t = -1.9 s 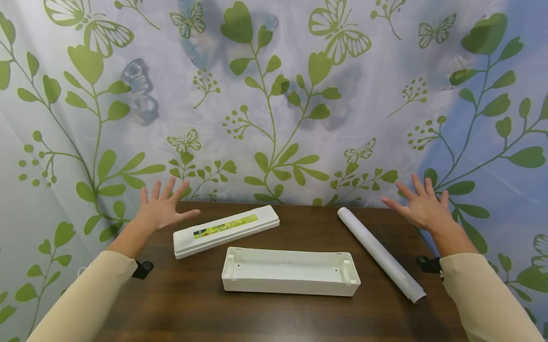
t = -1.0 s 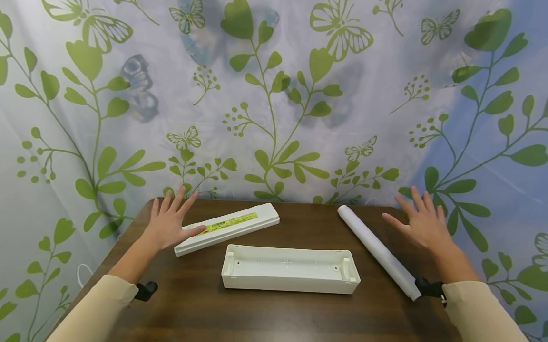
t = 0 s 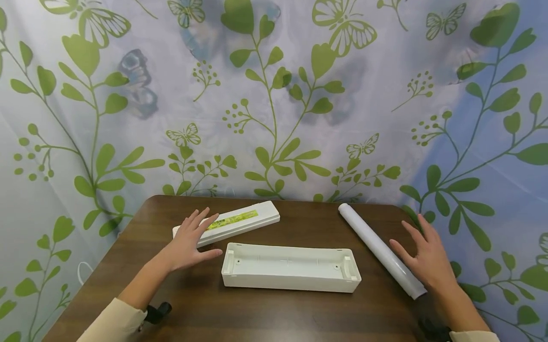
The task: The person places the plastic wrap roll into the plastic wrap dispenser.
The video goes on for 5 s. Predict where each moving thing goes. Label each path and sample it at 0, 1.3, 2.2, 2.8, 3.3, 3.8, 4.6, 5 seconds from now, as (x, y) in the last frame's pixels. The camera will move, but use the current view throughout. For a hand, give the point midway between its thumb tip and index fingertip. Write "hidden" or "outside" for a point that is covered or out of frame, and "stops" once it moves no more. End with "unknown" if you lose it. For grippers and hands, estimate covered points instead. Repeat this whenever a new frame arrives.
left hand: (222, 234) (237, 258) stops
right hand: (404, 234) (399, 254) (394, 257) stops

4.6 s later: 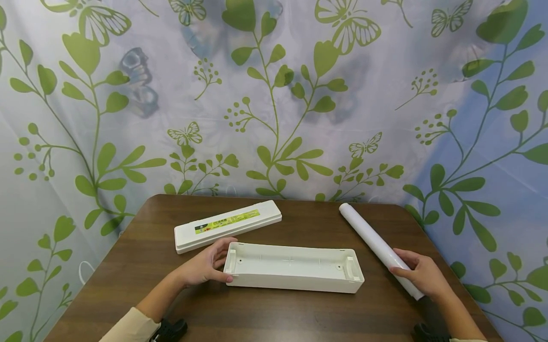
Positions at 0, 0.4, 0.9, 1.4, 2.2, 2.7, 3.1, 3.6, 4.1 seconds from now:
plastic wrap roll: (381, 251) (381, 250) (380, 249) (379, 246) (376, 244) (371, 242) (365, 241) (355, 239) (343, 237)
right hand: (395, 261) (396, 261) (395, 259) (394, 258) (392, 256) (388, 254) (384, 253) (375, 251) (365, 250)

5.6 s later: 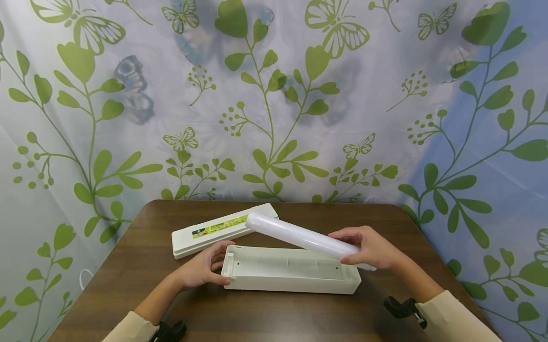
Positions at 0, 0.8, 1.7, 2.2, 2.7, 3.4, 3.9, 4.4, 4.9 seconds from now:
plastic wrap roll: (310, 240) (300, 251) (294, 257) (291, 260) (289, 262) (291, 264) stops
right hand: (339, 250) (331, 256) (326, 260) (322, 263) (320, 265) (318, 267) stops

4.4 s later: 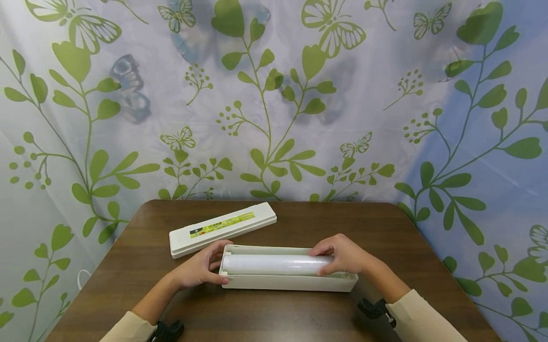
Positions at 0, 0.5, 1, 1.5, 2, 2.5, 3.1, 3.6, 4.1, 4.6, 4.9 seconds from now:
right hand: (317, 266) (316, 268) (317, 267) (320, 260) (331, 251) (343, 249) (350, 257) (355, 258) (355, 261) stops

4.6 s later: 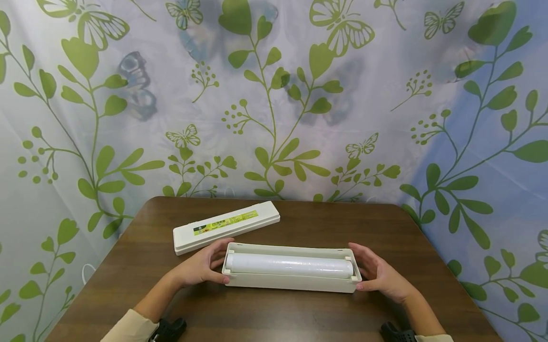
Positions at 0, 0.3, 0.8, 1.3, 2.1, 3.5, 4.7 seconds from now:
left hand: (234, 259) (231, 258) (221, 258) (207, 249) (180, 234) (185, 235) (187, 237)

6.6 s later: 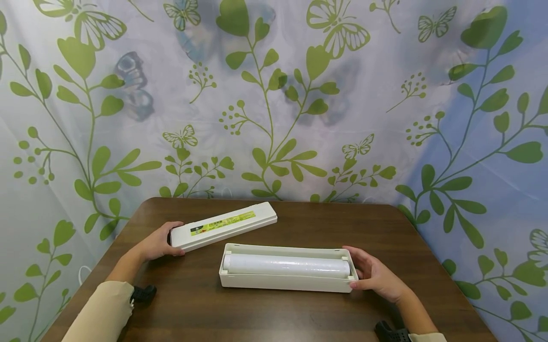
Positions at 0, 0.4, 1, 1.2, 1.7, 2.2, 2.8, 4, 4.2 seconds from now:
white dispenser lid with green label: (224, 226) (224, 226) (224, 226) (224, 226) (225, 226) (226, 226) (230, 222) (244, 223) (247, 224)
left hand: (187, 238) (187, 238) (188, 237) (188, 237) (187, 237) (188, 237) (191, 236) (201, 235) (203, 235)

